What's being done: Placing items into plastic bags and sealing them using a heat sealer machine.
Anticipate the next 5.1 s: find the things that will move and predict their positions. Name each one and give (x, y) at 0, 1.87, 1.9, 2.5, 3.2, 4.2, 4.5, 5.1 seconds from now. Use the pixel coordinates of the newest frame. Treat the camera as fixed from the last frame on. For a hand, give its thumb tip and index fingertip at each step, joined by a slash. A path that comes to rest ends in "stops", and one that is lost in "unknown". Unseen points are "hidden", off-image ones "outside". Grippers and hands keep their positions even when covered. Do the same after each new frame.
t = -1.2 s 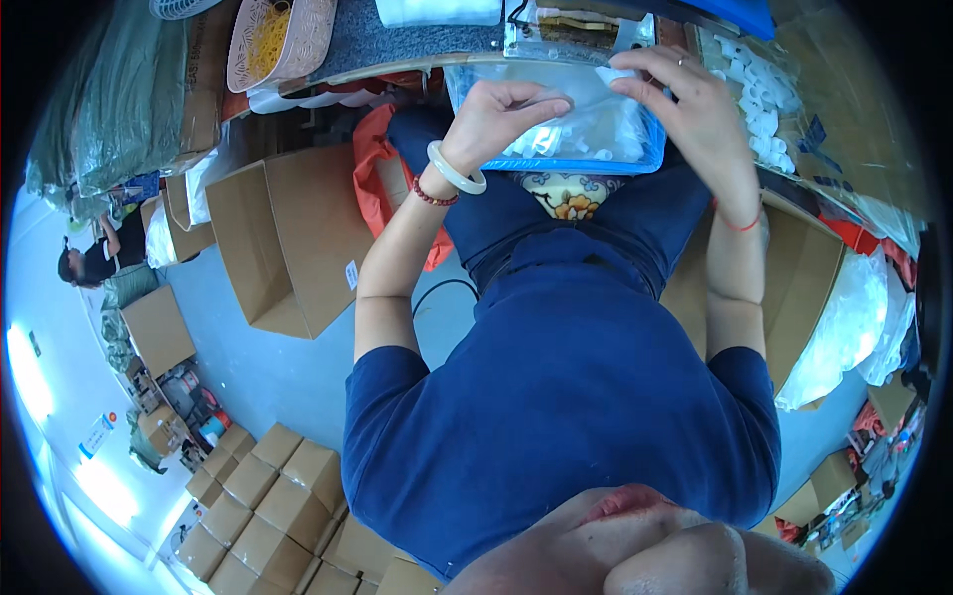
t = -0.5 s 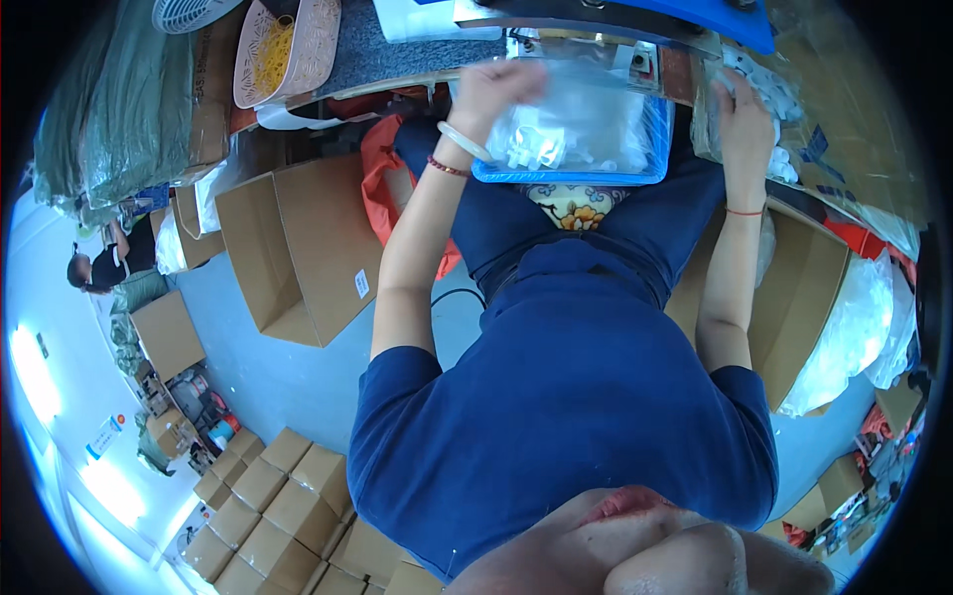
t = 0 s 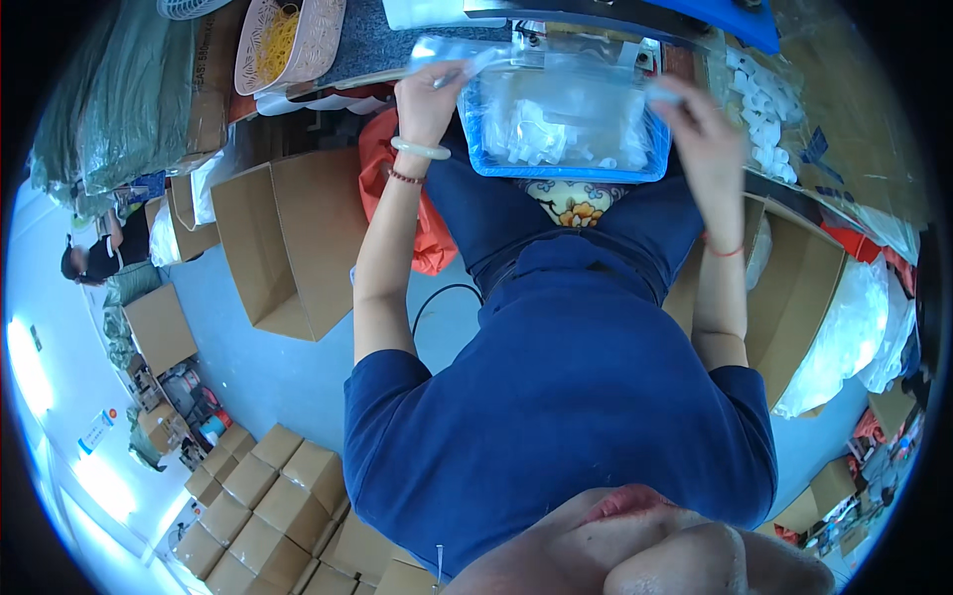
clear plastic pouch: hidden (562, 89) (567, 95) (593, 85) (581, 70) hidden hidden hidden
clear plastic pouch: hidden hidden hidden hidden (446, 54) (589, 81) (581, 70) (581, 70)
white plastic spout: hidden (615, 82) (615, 77) (609, 45) hidden hidden hidden hidden
left hand: (467, 73)/(463, 63) (521, 104)/(522, 94) (526, 105)/(527, 95) (569, 68)/(586, 74) (476, 70)/(476, 54) (580, 68)/(594, 71) (534, 53)/(542, 49) (493, 46)/(469, 10)
right hand: (662, 105)/(663, 81) (619, 105)/(624, 82) (618, 104)/(622, 80) (706, 97)/(709, 77) (728, 96)/(730, 81) (701, 74)/(704, 54) (719, 80)/(715, 64) (728, 94)/(734, 83)

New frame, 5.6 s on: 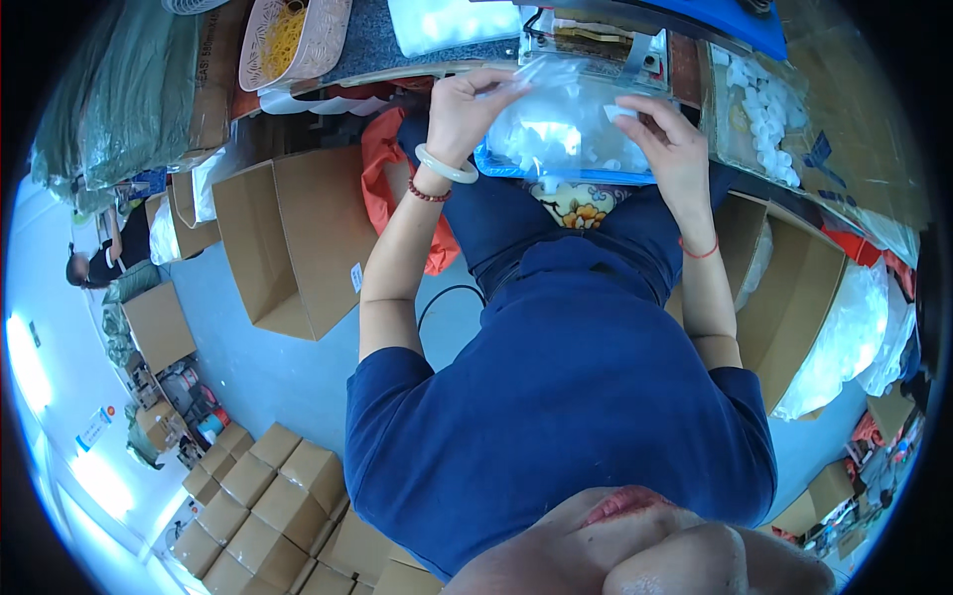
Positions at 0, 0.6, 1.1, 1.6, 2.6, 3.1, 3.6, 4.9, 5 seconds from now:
clear plastic pouch: (545, 98) (594, 113) (588, 71) (588, 71) hidden hidden hidden hidden hidden
clear plastic pouch: hidden hidden (442, 22) (504, 69) (593, 81) (589, 73) hidden hidden hidden
clear plastic pouch: hidden hidden hidden hidden (455, 27) (474, 66) (587, 113) (582, 81) (582, 81)
clear plastic pouch: hidden hidden hidden hidden hidden hidden (460, 23) (459, 54) (461, 56)
white plastic spout: (619, 113) (610, 53) hidden hidden hidden hidden hidden hidden hidden
white plastic spout: hidden hidden hidden hidden hidden (658, 95) (621, 96) (597, 42) (597, 42)
left hand: (522, 88)/(519, 78) (585, 100)/(597, 104) (519, 45)/(511, 33) (490, 89)/(483, 77) (572, 82)/(581, 77) (476, 77)/(472, 66) (572, 127)/(573, 123) (476, 61)/(478, 46) (475, 59)/(477, 45)
right hand: (624, 120)/(626, 102) (655, 70)/(658, 52) (723, 68)/(723, 50) (625, 120)/(623, 96) (725, 90)/(725, 76) (663, 105)/(662, 83) (627, 103)/(624, 79) (722, 84)/(728, 65) (723, 82)/(727, 64)

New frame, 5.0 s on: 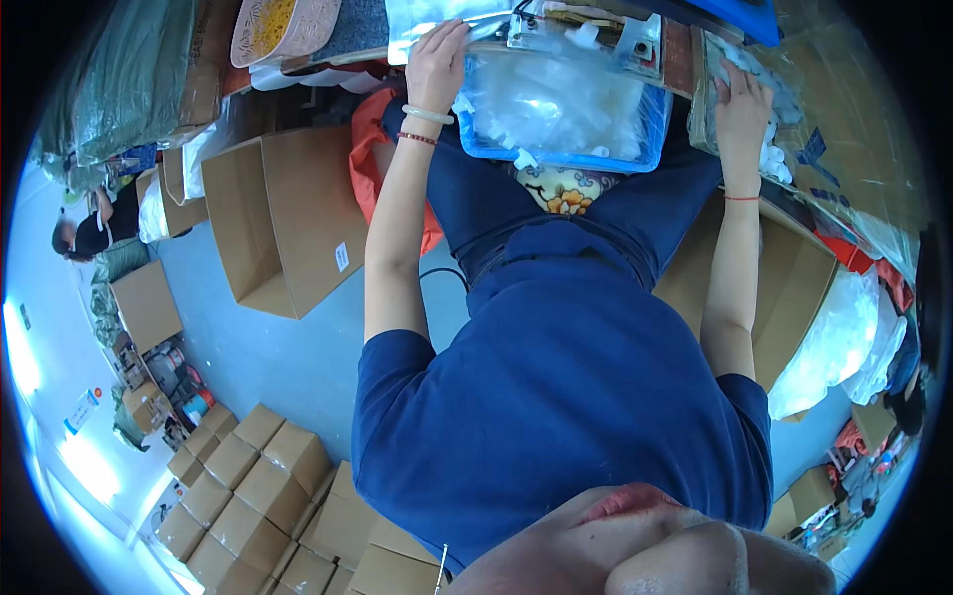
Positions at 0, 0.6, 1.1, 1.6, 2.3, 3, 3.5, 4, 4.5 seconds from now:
clear plastic pouch: (450, 36) (542, 107) (561, 90) (559, 88) (586, 100) (583, 56) hidden hidden hidden
clear plastic pouch: hidden hidden hidden hidden outside (450, 22) (550, 70) (584, 81) (579, 58)
white plastic spout: hidden (724, 75) (607, 120) (597, 114) (607, 53) hidden hidden hidden hidden
white plastic spout: hidden hidden hidden hidden hidden (740, 63) (609, 57) (600, 25) hidden
left hand: (465, 40)/(469, 26) (534, 109)/(538, 108) (543, 97)/(549, 85) (542, 87)/(542, 82) (572, 99)/(585, 103) (486, 39)/(478, 13) (518, 81)/(517, 70) (570, 68)/(585, 73) (487, 9)/outside
right hand: (718, 75)/(723, 57) (713, 74)/(726, 66) (613, 127)/(613, 103) (591, 128)/(591, 104) (625, 74)/(626, 51) (740, 74)/(752, 69) (602, 87)/(607, 61) (661, 62)/(668, 39) (722, 81)/(733, 68)

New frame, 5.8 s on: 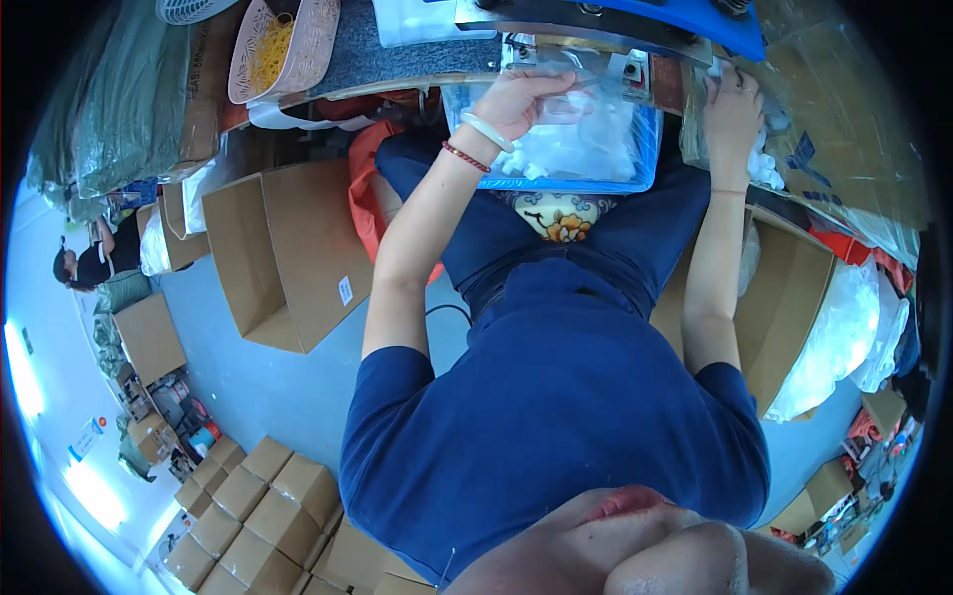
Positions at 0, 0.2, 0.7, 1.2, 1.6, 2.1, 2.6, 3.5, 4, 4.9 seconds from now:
clear plastic pouch: hidden (422, 19) (430, 36) (441, 54) (440, 57) (559, 112) (578, 125) (572, 84) hidden hidden
clear plastic pouch: hidden hidden hidden hidden hidden hidden (436, 29) (441, 65) (555, 108) (571, 81)
white plastic spout: hidden hidden hidden hidden hidden (618, 88) (596, 69) hidden hidden hidden
white plastic spout: hidden hidden hidden hidden hidden hidden hidden (732, 80) (593, 83) hidden
left hand: (563, 77)/(580, 79) (527, 62)/(525, 62) (473, 36)/(451, 6) (462, 76)/(463, 60) (459, 71)/(461, 59) (540, 115)/(537, 109) (568, 122)/(580, 125) (457, 79)/(456, 70) (534, 115)/(535, 106) (485, 33)/(474, 22)
right hand: (718, 81)/(723, 67) (707, 86)/(711, 70) (720, 95)/(720, 79) (723, 103)/(724, 90) (723, 107)/(724, 91) (619, 108)/(622, 82) (624, 83)/(630, 63) (741, 106)/(733, 77) (613, 104)/(609, 75) (703, 90)/(709, 71)

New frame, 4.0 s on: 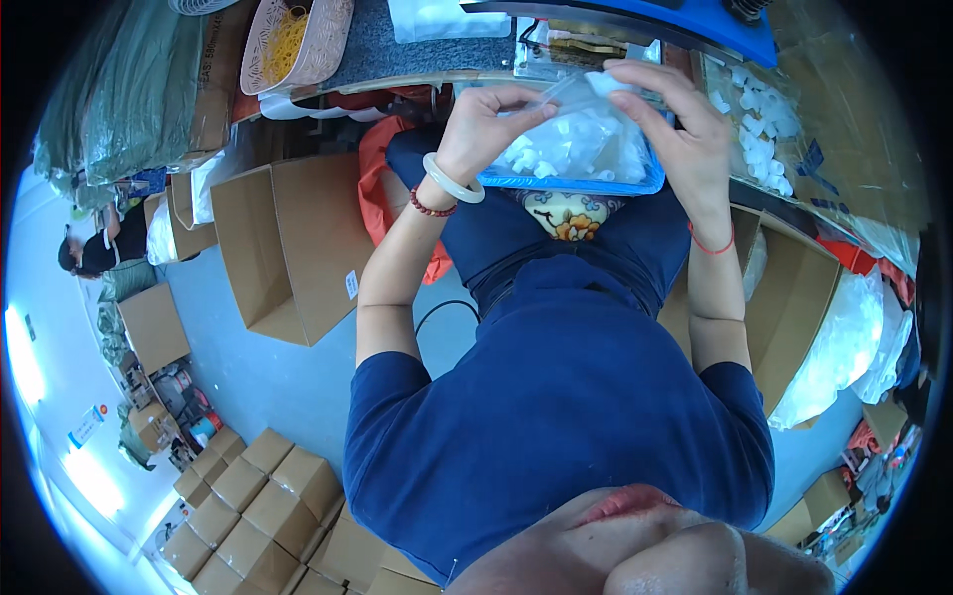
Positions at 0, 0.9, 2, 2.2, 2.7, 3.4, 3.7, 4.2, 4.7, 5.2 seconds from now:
clear plastic pouch: (569, 107) (584, 81) hidden hidden hidden hidden hidden hidden hidden hidden
clear plastic pouch: (447, 18) (434, 19) (582, 120) (596, 95) (586, 85) hidden hidden hidden hidden hidden
clear plastic pouch: hidden hidden hidden hidden (436, 7) (452, 63) (476, 78) (578, 116) (593, 96) (583, 80)
white plastic spout: hidden hidden (605, 69) (617, 48) hidden hidden hidden hidden hidden hidden
white plastic spout: hidden hidden hidden hidden hidden (568, 145) (554, 140) (615, 101) (599, 47) hidden
left hand: (547, 114)/(548, 105) (500, 31)/(489, 20) (570, 108)/(583, 114) (575, 76)/(590, 79) (475, 13)/outside (468, 79)/(471, 67) (487, 88)/(487, 76) (566, 122)/(564, 115) (571, 81)/(589, 85) (501, 54)/(484, 22)
right hand: (627, 105)/(624, 76) (714, 95)/(721, 76) (626, 95)/(635, 66) (690, 87)/(704, 60) (724, 83)/(728, 75) (567, 153)/(563, 136) (552, 148)/(550, 137) (616, 112)/(618, 86) (697, 92)/(697, 73) (722, 95)/(731, 79)

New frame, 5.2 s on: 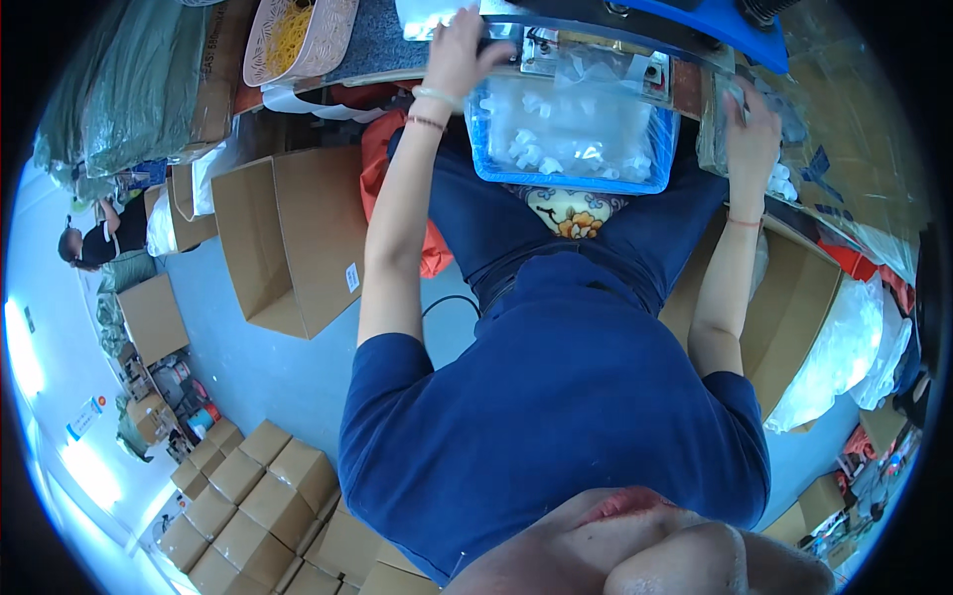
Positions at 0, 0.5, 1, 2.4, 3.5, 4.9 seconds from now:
clear plastic pouch: (453, 22) (543, 85) (595, 125) hidden hidden hidden
clear plastic pouch: hidden hidden (454, 9) (478, 64) (598, 102) hidden
white plastic spout: (734, 95) (611, 97) (617, 71) hidden hidden hidden
left hand: (507, 50)/(491, 16) (517, 96)/(515, 84) (581, 114)/(593, 114) (493, 76)/(494, 64) (584, 69)/(600, 70) outside
right hand: (729, 97)/(738, 81) (613, 115)/(614, 90) (632, 86)/(629, 69) (736, 110)/(734, 87) (740, 108)/(747, 96) (732, 93)/(753, 88)

